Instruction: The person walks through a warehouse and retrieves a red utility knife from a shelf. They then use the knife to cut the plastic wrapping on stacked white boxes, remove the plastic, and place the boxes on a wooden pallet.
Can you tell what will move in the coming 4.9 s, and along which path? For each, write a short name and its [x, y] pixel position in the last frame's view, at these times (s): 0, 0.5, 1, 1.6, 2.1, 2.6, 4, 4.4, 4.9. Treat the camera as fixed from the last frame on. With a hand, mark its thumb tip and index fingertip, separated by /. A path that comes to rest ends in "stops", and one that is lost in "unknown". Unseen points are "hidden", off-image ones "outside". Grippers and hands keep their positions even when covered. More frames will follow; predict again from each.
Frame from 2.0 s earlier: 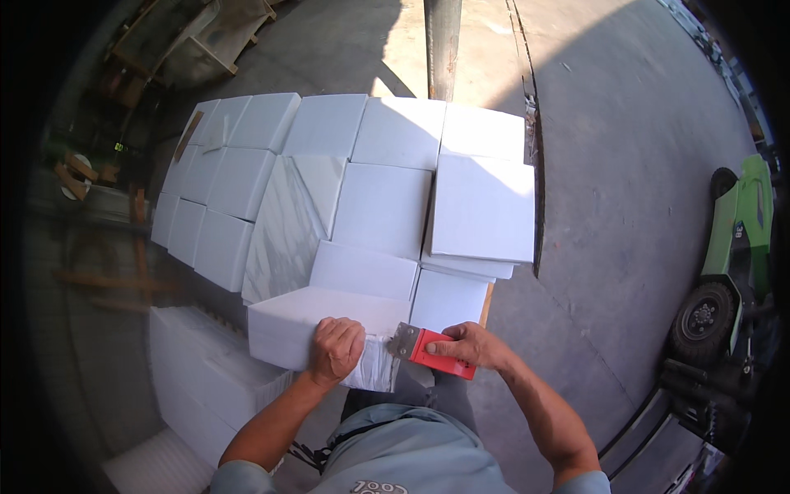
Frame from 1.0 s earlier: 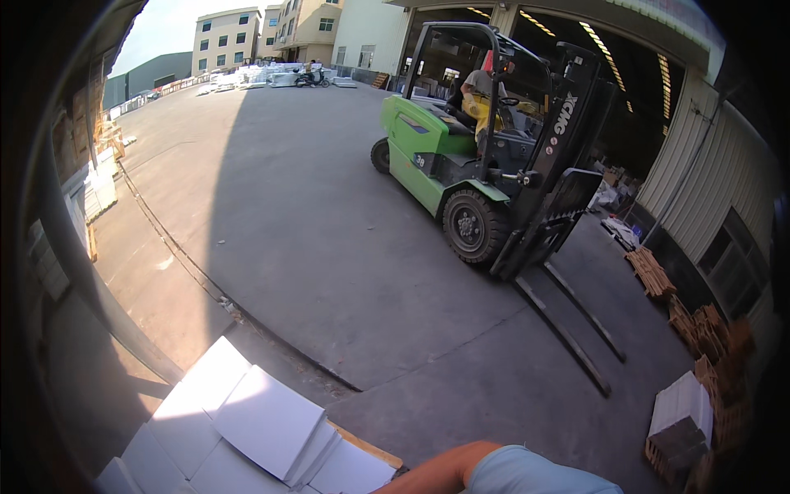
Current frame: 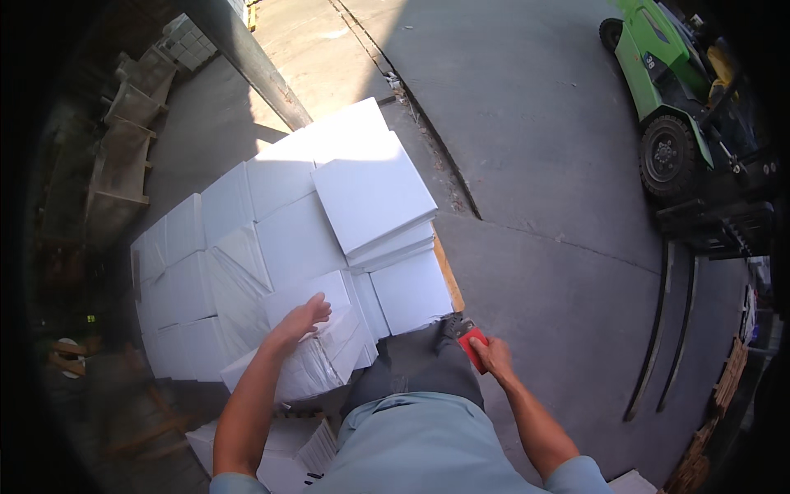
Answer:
red tape dispenser: [472, 345] [480, 340] [462, 330] [458, 312] [488, 318] [478, 321] [426, 275] [375, 190] [370, 202]
white box with taped corner: [302, 357] [282, 365] [276, 372] [266, 385] [270, 379] [281, 372] [294, 383] [309, 365] [302, 366]
left hand: [321, 300]/[326, 315] [295, 340]/[294, 346] [341, 326]/[336, 333] [260, 398]/[246, 383] [278, 394]/[260, 379] [335, 383]/[314, 354] [356, 346]/[332, 329] [254, 412]/[258, 404] [255, 410]/[267, 399]
right hand: [473, 338]/[481, 344] [480, 330]/[487, 338] [458, 319]/[464, 328] [452, 304]/[461, 313] [485, 310]/[490, 319] [478, 316]/[478, 325] [425, 282]/[433, 277] [375, 209]/[381, 199] [302, 356]/[310, 345]

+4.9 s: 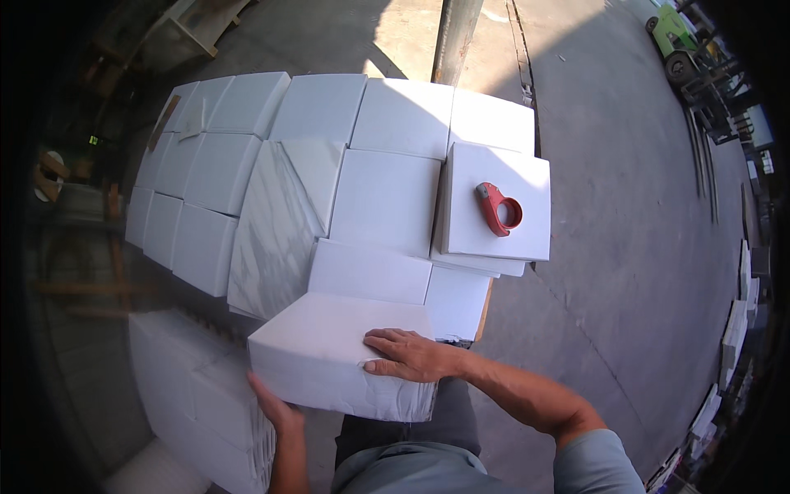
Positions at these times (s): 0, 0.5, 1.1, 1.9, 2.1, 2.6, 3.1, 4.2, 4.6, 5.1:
white box with taped corner: [343, 354] [341, 363] [350, 385] [348, 310] [355, 303] [364, 292] [355, 294] [385, 322] stops
left hand: [248, 376]/[262, 361] [251, 394]/[264, 373] [278, 415]/[285, 401] [272, 253]/[293, 260] [282, 279]/[298, 279] [302, 339]/[301, 339] [289, 340]/[295, 336] [411, 388]/[414, 388] [417, 361]/[425, 361] [402, 335]/[404, 331]
right hand: [373, 359]/[371, 338] [405, 352]/[425, 329] [396, 339]/[404, 323] [404, 351]/[422, 345] [408, 349]/[426, 344] [412, 338]/[429, 339] [404, 341]/[420, 341] [529, 383]/[529, 384] [489, 326]/[491, 326] [421, 327]/[416, 323]

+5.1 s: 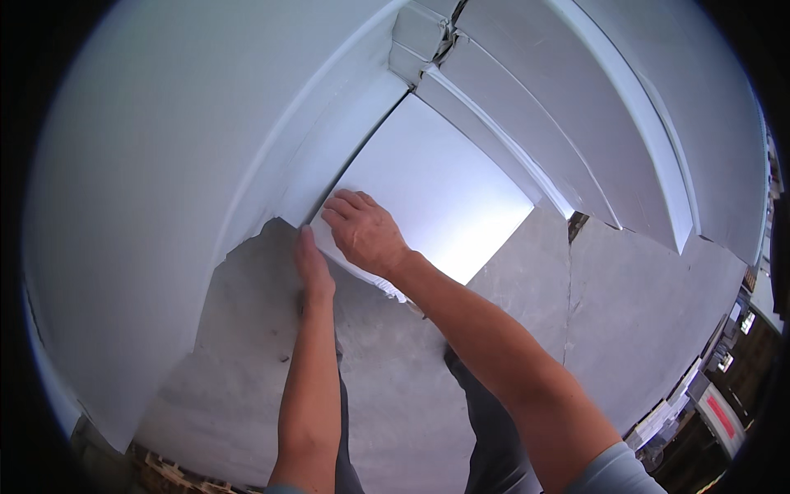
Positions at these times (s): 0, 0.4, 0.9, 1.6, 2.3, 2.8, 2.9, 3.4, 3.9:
white box with torn edge: [428, 198] [429, 202] [435, 231] [394, 226] [420, 253] [431, 262] [430, 259] [428, 264] [429, 296]
left hand: [299, 230]/[309, 223] [325, 233]/[310, 220] [321, 249]/[312, 238] [321, 232]/[337, 220] [325, 262]/[337, 252] [337, 304]/[353, 292] [328, 292]/[343, 285] [341, 270]/[351, 267] [350, 298]/[358, 294]
right hand: [338, 232]/[330, 216] [316, 243]/[309, 227] [311, 256]/[310, 237] [400, 147]/[436, 114] [396, 162]/[426, 128] [460, 212]/[474, 193] [508, 233]/[508, 230] [472, 271]/[464, 269] [476, 286]/[471, 282]

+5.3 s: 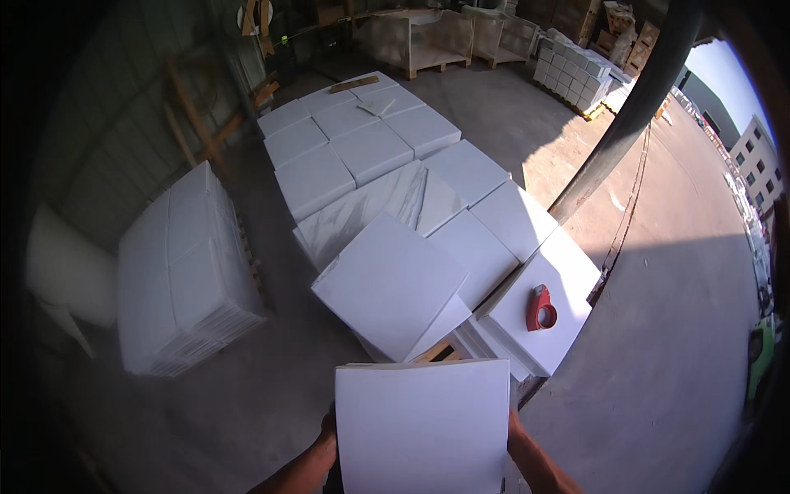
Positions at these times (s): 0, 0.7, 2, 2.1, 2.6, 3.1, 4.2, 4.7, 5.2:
white box with torn edge: [422, 426] [380, 349] [386, 282] [383, 279] [386, 277] [384, 273] [379, 263] [379, 257] [384, 260]
right hand: [490, 408]/[478, 411] [454, 336]/[450, 329] [488, 298]/[490, 301] [487, 298]/[489, 302] [493, 291]/[501, 298] [480, 288]/[489, 289] [416, 260]/[428, 278] [447, 253]/[450, 268] [455, 259]/[462, 267]

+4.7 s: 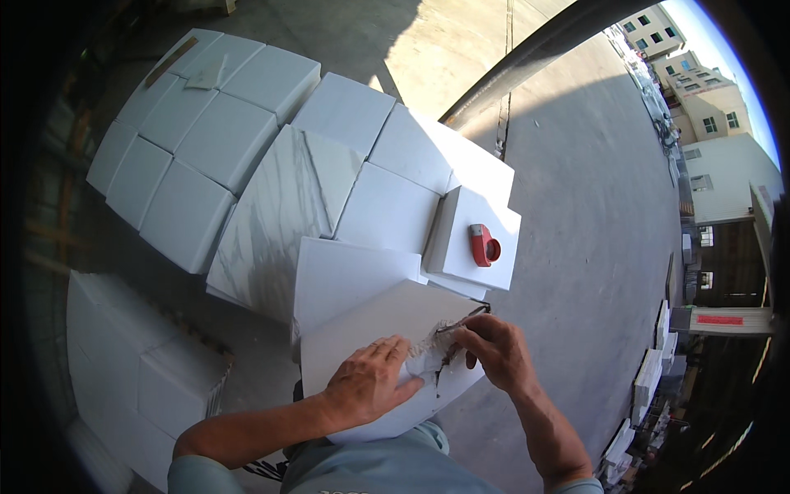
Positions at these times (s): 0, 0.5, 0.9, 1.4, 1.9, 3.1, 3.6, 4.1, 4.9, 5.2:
white box with torn edge: [389, 356] [398, 358] [405, 362] [411, 372] [412, 368] [402, 366] [409, 366] [409, 368] [425, 373] [423, 372]
left hand: [416, 382]/[402, 342] [437, 351]/[435, 322] [437, 341]/[438, 318] [450, 323]/[453, 314] [440, 327]/[444, 298] [451, 302]/[451, 299] [410, 385]/[398, 330] [417, 368]/[405, 334] [399, 378]/[406, 351] [398, 383]/[407, 352]
right hand: [460, 333]/[460, 334] [465, 328]/[468, 326] [467, 323]/[466, 319] [467, 320]/[468, 317] [486, 336]/[487, 319] [464, 314]/[468, 305] [472, 358]/[499, 335] [455, 355]/[488, 332] [422, 397]/[432, 388] [424, 393]/[432, 380]

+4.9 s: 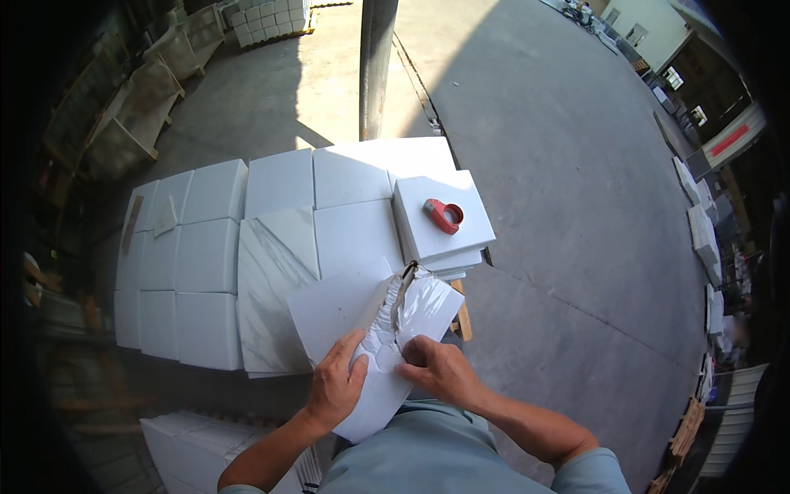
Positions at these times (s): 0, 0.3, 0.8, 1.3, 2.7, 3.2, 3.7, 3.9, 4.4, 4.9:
white box with torn edge: [390, 346] [389, 346] [388, 346] [388, 348] [387, 352] [363, 338] [356, 328] [357, 326] [366, 316] [364, 317]
left hand: [364, 359]/[360, 334] [369, 364]/[362, 334] [374, 366]/[362, 335] [385, 368]/[350, 330] [368, 330]/[376, 316] [381, 340]/[368, 328] [384, 343]/[378, 316] [387, 344]/[382, 313] [378, 342]/[375, 317] [372, 340]/[374, 316]
right hand: [400, 368]/[411, 357] [398, 363]/[409, 351] [398, 350]/[404, 351] [467, 317]/[467, 318] [431, 343]/[439, 340] [391, 310]/[410, 320] [400, 309]/[408, 319] [402, 314]/[408, 321] [402, 353]/[374, 321] [411, 300]/[405, 259]

